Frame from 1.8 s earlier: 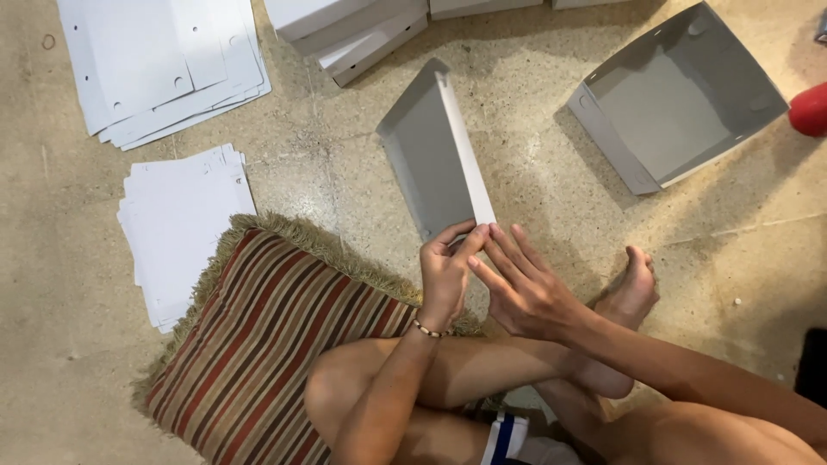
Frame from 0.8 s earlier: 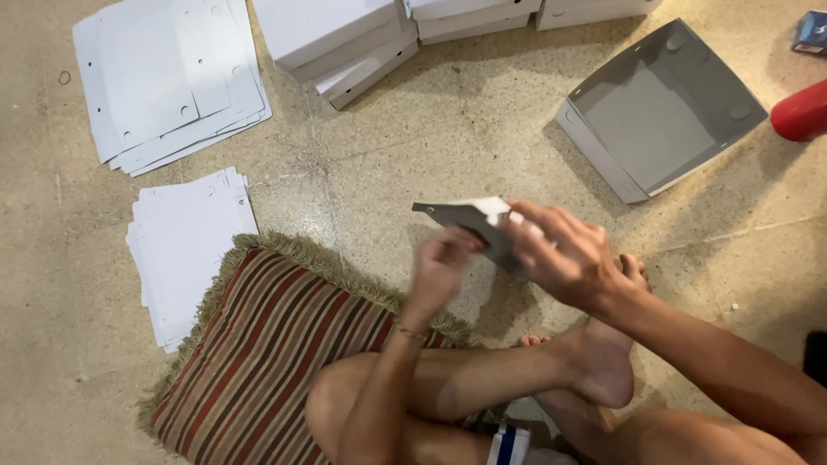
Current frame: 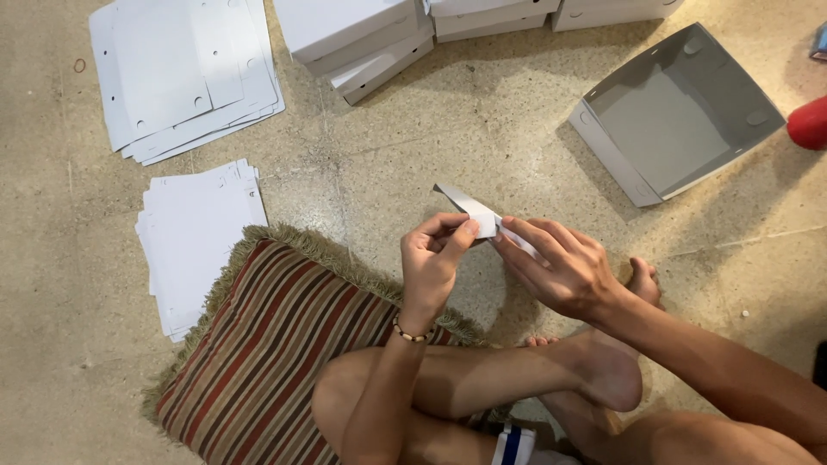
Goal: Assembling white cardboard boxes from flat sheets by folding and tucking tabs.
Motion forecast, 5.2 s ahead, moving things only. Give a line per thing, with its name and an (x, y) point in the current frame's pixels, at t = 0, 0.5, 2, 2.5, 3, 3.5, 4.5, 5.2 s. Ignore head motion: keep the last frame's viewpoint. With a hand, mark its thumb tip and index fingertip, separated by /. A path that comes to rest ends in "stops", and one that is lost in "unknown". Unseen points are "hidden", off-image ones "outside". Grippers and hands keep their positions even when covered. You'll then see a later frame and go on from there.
white cardboard box lid: (488, 227) (511, 245) (454, 238) (453, 235) (452, 236) (452, 238) (472, 195) (489, 172)
left hand: (476, 223)/(472, 220) (453, 213)/(460, 213) (501, 233)/(499, 229) (501, 236)/(497, 232) (500, 238)/(498, 232) (503, 235)/(503, 230) (541, 269)/(543, 271) (526, 259)/(510, 200)
right hand: (510, 249)/(504, 244) (528, 228)/(501, 227) (516, 231)/(518, 228) (515, 234)/(515, 230) (517, 231)/(515, 227) (519, 230)/(520, 227) (553, 196)/(570, 150) (529, 248)/(525, 243)

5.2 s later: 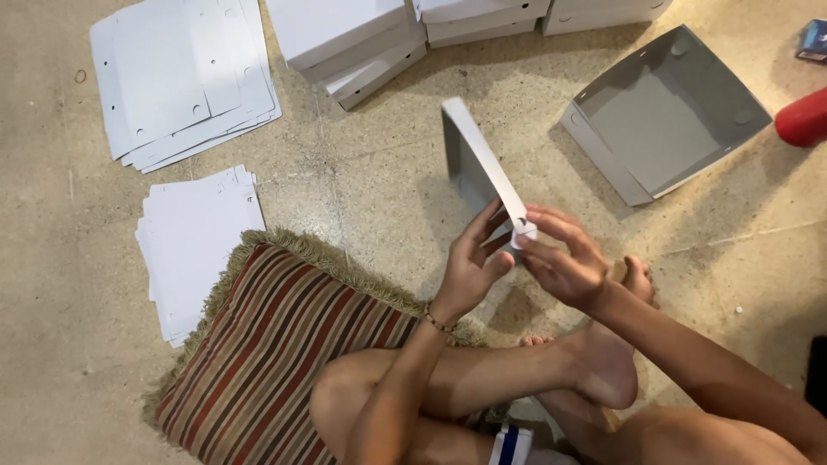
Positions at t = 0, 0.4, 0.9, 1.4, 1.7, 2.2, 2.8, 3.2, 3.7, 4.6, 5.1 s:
white cardboard box lid: (481, 174) (490, 157) (477, 167) (470, 183) (457, 192) (458, 185) (454, 187) (455, 187) (456, 185) stops
left hand: (517, 259)/(502, 201) (519, 245)/(507, 203) (507, 236)/(510, 215) (525, 253)/(518, 226) (517, 243)/(514, 234) (515, 239)/(516, 234) (512, 241)/(513, 238) stops
right hand: (521, 248)/(517, 243) (524, 245)/(525, 237) (504, 247)/(521, 229) (518, 236)/(527, 233) (524, 229)/(524, 234) (524, 227)/(523, 230) (521, 238)/(520, 235) stops

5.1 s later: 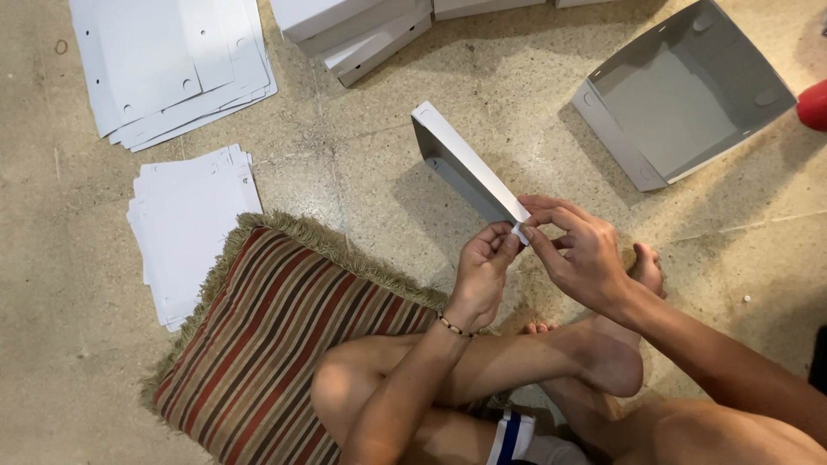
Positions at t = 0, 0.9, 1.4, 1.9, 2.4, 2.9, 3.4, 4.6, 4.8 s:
white cardboard box lid: (467, 168) (467, 166) (465, 164) (474, 133) (553, 148) (611, 194) (498, 203) (550, 163) (551, 166)
cardboard box base with gray interior: (682, 97) (682, 97) (682, 97) (694, 99) (590, 149) (488, 199) hidden hidden hidden
left hand: (517, 233)/(519, 230) (511, 225)/(508, 222) (503, 226)/(501, 219) (451, 226)/(446, 205) (476, 231)/(472, 212) (556, 285)/(550, 272) (500, 296)/(478, 279) (498, 219)/(471, 206) (494, 219)/(469, 205)
right hand: (528, 227)/(527, 229) (520, 255)/(515, 237) (527, 255)/(510, 239) (621, 169)/(642, 138) (532, 228)/(520, 226) (687, 192)/(673, 180) (547, 162)/(547, 136) (616, 177)/(633, 164) (614, 189)/(629, 185)

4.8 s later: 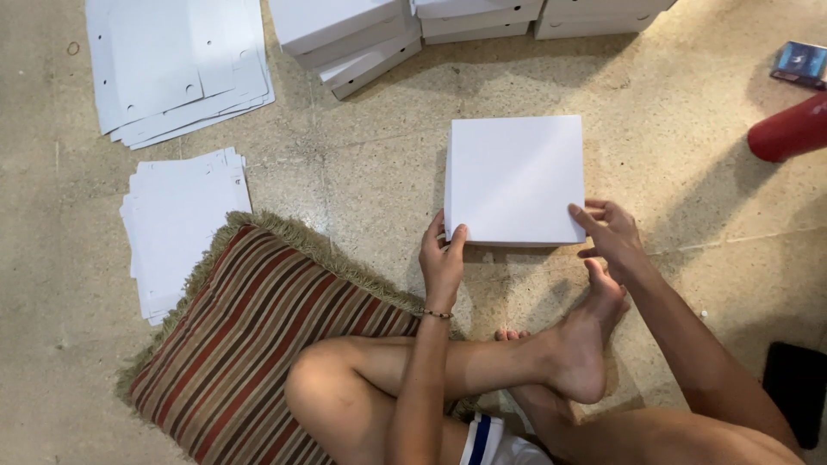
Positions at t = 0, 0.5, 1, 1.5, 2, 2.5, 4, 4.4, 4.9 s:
white cardboard box lid: (516, 181) (519, 183) (522, 173) (519, 177) (509, 249) (493, 253) outside (269, 0) (249, 15)
left hand: (461, 226)/(441, 214) (460, 226)/(441, 214) (464, 224)/(446, 212) (463, 235)/(446, 213) (444, 208)/(417, 191) (442, 205)/(433, 199) (268, 232)/(280, 214) (248, 223)/(252, 213) (216, 255)/(176, 274)
right hand: (572, 204)/(588, 203) (576, 220)/(581, 216) (578, 223)/(582, 214) (572, 230)/(573, 222) (544, 198)/(553, 173) (540, 189)/(535, 189) outside (428, 242)/(423, 207) (472, 303)/(453, 267)

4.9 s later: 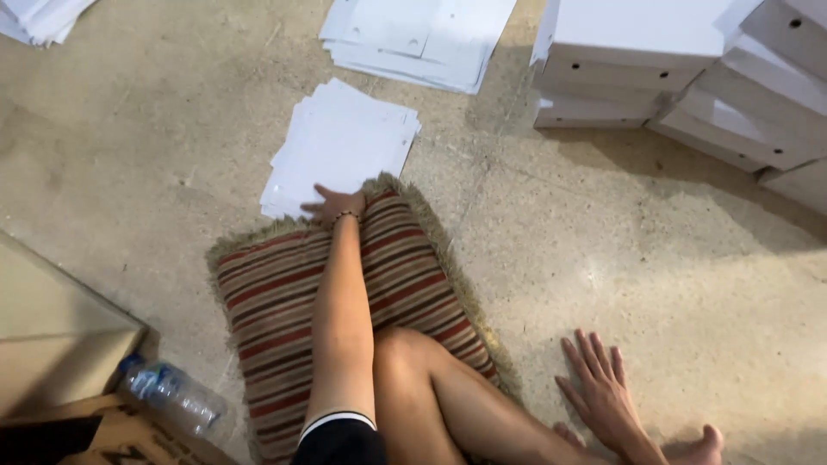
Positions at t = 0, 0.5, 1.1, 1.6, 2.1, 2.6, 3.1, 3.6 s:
flat white cardboard sheet: (339, 150) (335, 138) (328, 137) (318, 148) (308, 154) (310, 152) (305, 146) (312, 63)
left hand: (358, 193)/(316, 187) (354, 178)/(311, 167) (324, 169)/(275, 182) (307, 191)/(265, 205) (293, 202)/(255, 225) (309, 183)/(260, 208) (307, 184)/(268, 202) (315, 121)/(304, 128)
right hand: (561, 383)/(565, 339) (564, 383)/(568, 339) (568, 382)/(570, 340) (572, 384)/(572, 343) (573, 382)/(573, 342) (571, 389)/(574, 343) (580, 384)/(578, 345) (587, 383)/(587, 348)

